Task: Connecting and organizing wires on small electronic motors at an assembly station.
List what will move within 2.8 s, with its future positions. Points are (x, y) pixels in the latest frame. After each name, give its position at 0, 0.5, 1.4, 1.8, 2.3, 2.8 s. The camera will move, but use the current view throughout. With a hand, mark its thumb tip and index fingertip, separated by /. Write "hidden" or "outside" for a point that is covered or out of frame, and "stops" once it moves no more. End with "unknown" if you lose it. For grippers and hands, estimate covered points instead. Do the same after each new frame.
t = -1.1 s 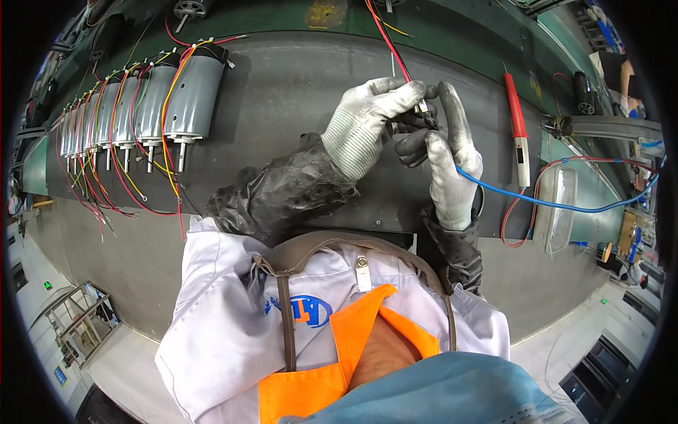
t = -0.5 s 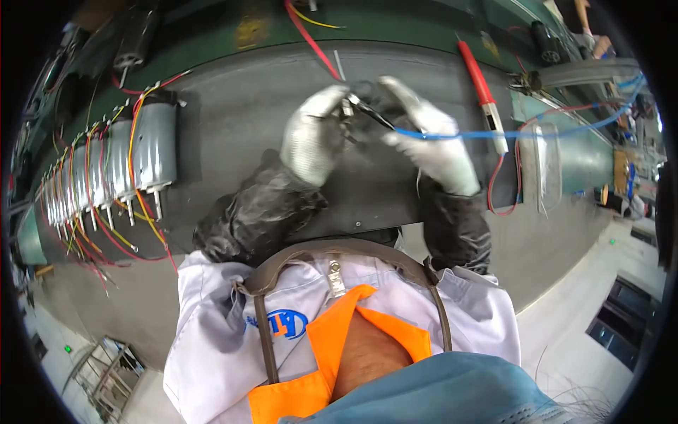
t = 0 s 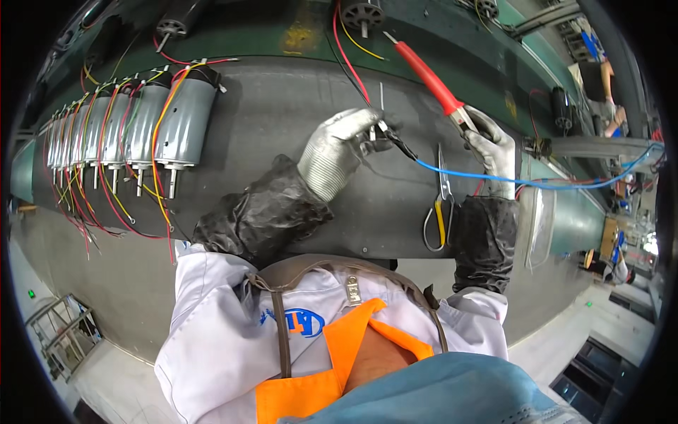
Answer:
red test probe: (438, 88) (437, 89) (500, 154) (500, 154) (500, 154) hidden
blue test lead with black clip: (466, 175) (466, 166) (519, 147) stops
red and black motor wires: (350, 64) (332, 58) (268, 86) stops
thin white plastic strip: (381, 95) (381, 95) (381, 95) (226, 239) hidden hidden
left hand: (365, 110)/(383, 114) (356, 110)/(373, 120) (253, 124)/(244, 101) (161, 182)/(143, 123) (316, 146)/(328, 127) (415, 123)/(420, 113)
right hand: (468, 134)/(469, 111) (462, 128)/(461, 113) (401, 143)/(418, 121) (276, 249)/(256, 220) (368, 142)/(366, 123) (506, 61)/(508, 62)

